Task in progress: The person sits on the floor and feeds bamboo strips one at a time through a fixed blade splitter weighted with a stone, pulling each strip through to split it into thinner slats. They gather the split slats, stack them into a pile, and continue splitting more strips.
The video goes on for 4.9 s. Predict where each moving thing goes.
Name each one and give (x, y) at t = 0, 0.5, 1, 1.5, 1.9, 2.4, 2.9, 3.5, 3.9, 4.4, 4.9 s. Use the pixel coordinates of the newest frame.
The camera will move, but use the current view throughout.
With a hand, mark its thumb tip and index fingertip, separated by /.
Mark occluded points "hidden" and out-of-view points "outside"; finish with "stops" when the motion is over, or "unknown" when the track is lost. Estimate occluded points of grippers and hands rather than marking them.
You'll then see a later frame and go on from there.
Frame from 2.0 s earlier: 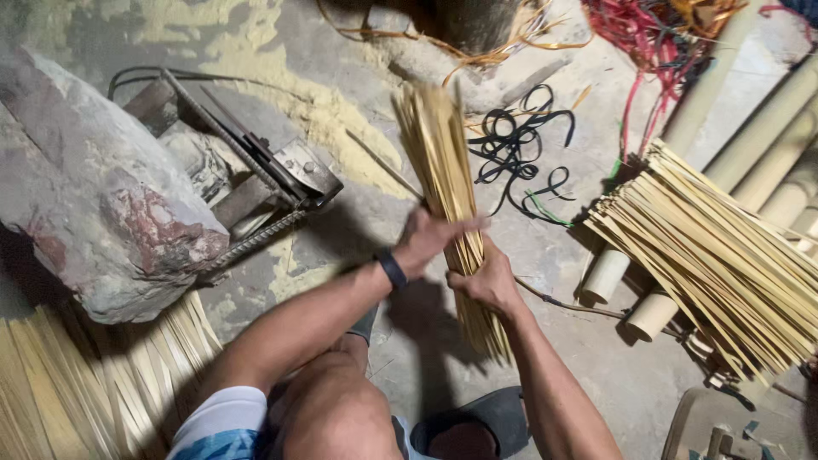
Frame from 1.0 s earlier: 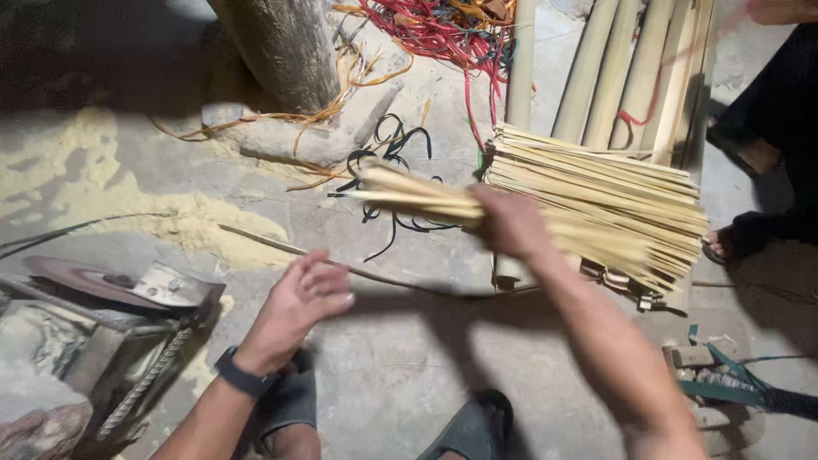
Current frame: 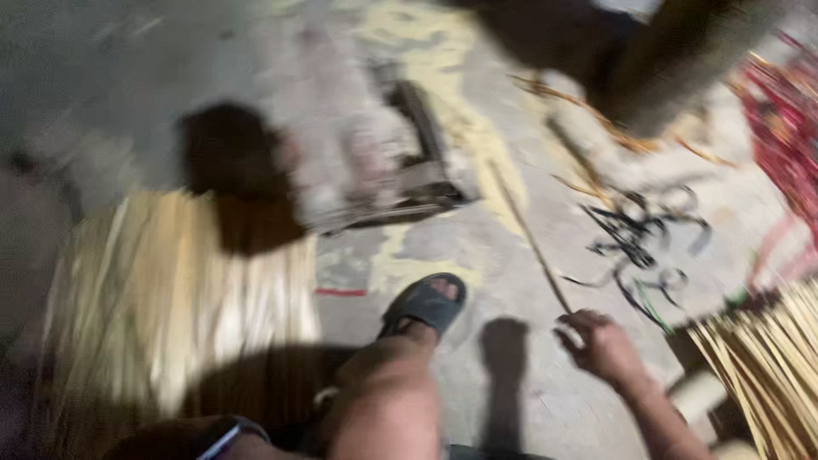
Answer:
bundle of bamboo strips: hidden (282, 309) (301, 293) (272, 302) (257, 302) (307, 280) (345, 275) (617, 286) (657, 293) (622, 299) (567, 268)
left hand: outside (334, 318)/(269, 297) (335, 313)/(283, 300) (301, 307)/(274, 310) (276, 306)/(232, 294) (334, 317)/(342, 293) (364, 334)/(360, 315) (321, 361)/(307, 339) (598, 357)/(632, 231) (635, 372)/(675, 264) (586, 316)/(618, 263)
right hand: (561, 332)/(563, 318) (411, 277)/(406, 249) (416, 301)/(421, 266) (407, 319)/(415, 280) (399, 321)/(410, 278) (359, 316)/(344, 271) (357, 316)/(335, 276) (661, 256)/(673, 225) (579, 290)/(594, 268) (530, 296)/(572, 263) (509, 299)/(509, 282)

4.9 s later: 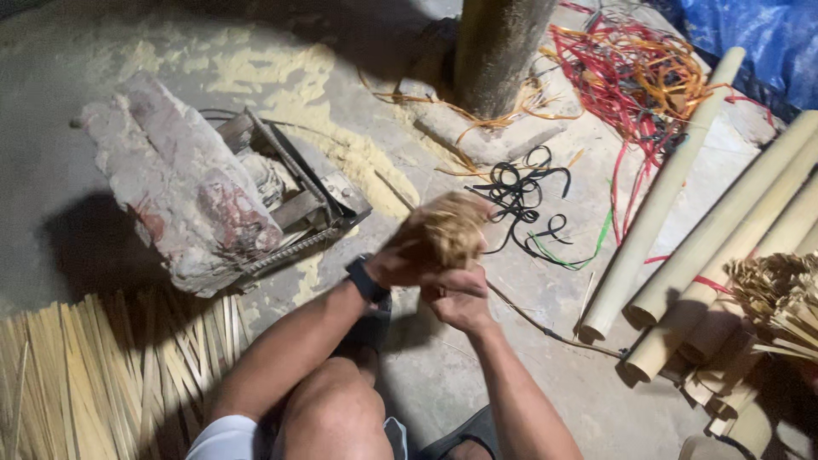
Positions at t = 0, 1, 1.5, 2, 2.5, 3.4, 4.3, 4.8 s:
bundle of bamboo strips: (454, 243) (400, 333) (399, 338) (401, 338) (398, 349) (403, 342) (399, 338) (396, 340)
single bamboo strip: hidden (418, 275) (427, 276) (433, 266) stops
left hand: (471, 277)/(478, 225) (367, 263)/(373, 261) (364, 269)/(373, 265) (364, 267)/(371, 266) (362, 280)/(371, 278) (367, 273)/(376, 273) (365, 268)/(369, 270) (364, 269)/(368, 267)
right hand: (427, 287)/(422, 271) (390, 270)/(392, 262) (403, 276)/(407, 272) (406, 288)/(408, 279) (392, 273)/(397, 266) (394, 300)/(395, 299) (390, 274)/(391, 258) (371, 251)/(374, 247)

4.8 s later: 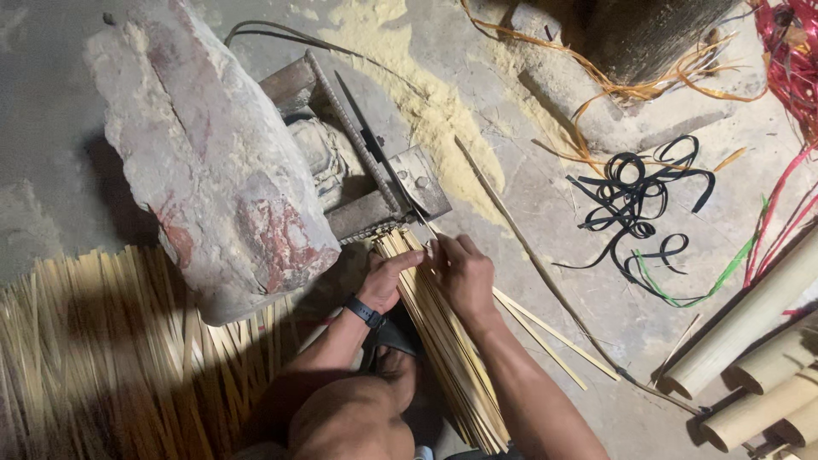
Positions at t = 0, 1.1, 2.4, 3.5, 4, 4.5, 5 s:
right hand: (435, 244)/(438, 239) (452, 263)/(454, 254) (456, 292)/(456, 276) (445, 260)/(446, 253) (458, 295)/(460, 278) (439, 256)/(440, 242) (457, 281)/(455, 270)

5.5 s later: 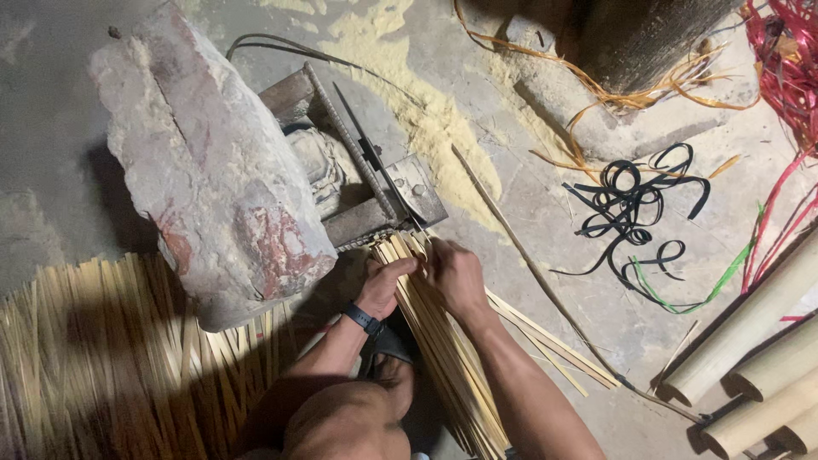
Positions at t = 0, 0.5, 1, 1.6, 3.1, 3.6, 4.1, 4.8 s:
left hand: (417, 258)/(419, 254) (424, 262)/(430, 251) (415, 265)/(416, 244) (411, 266)/(415, 245) (417, 265)/(419, 255) (432, 258)/(439, 257) (425, 261)/(430, 256) (416, 261)/(421, 249)
right hand: (433, 251)/(432, 256) (449, 295)/(449, 282) (448, 265)/(448, 254) (454, 281)/(455, 283) (433, 250)/(431, 246) (452, 294)/(452, 279) (438, 265)/(440, 250) (429, 256)/(429, 234)

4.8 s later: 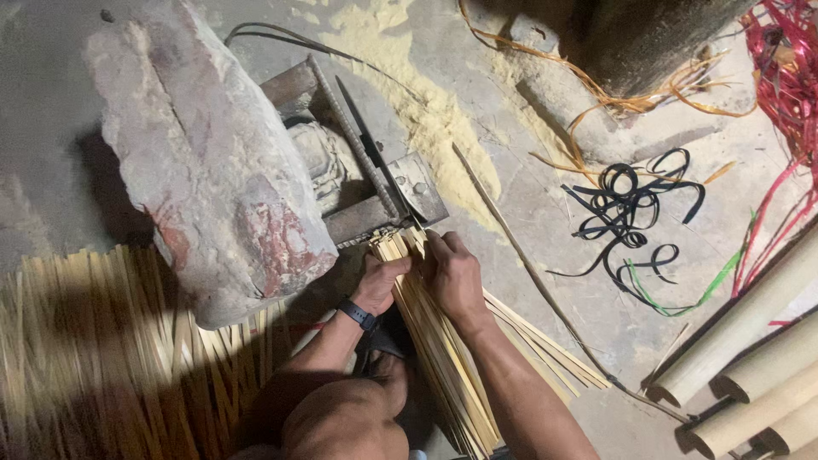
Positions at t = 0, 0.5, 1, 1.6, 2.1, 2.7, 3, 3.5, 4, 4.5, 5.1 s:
right hand: (427, 255)/(427, 233) (445, 289)/(445, 267) (438, 268)/(447, 259) (448, 290)/(443, 285) (445, 295)/(444, 286) (434, 251)/(436, 245) (446, 270)/(447, 254) (428, 257)/(433, 244) (436, 300)/(438, 293) (445, 266)/(444, 256) (453, 291)/(449, 277)

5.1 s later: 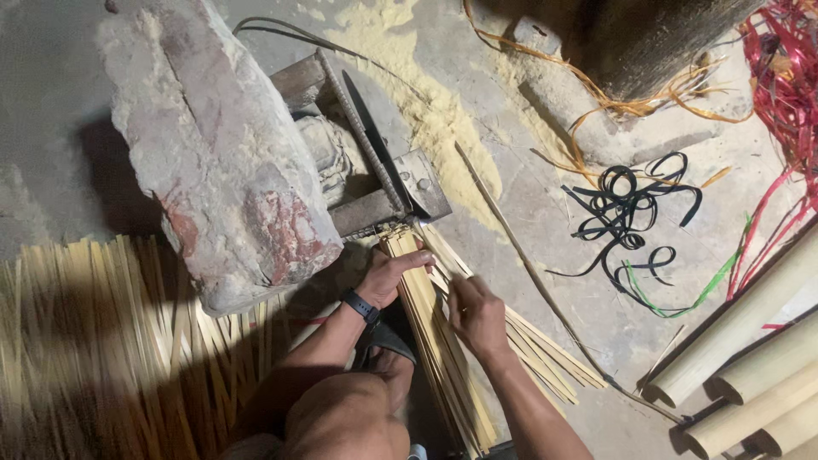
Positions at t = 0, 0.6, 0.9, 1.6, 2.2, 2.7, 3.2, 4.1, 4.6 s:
right hand: (453, 289)/(449, 275) (459, 286)/(453, 280) (463, 295)/(461, 283) (432, 254)/(432, 237) (444, 296)/(440, 288) (437, 251)/(436, 246) (447, 285)/(443, 282) (446, 294)/(453, 277) (445, 263)/(446, 253)

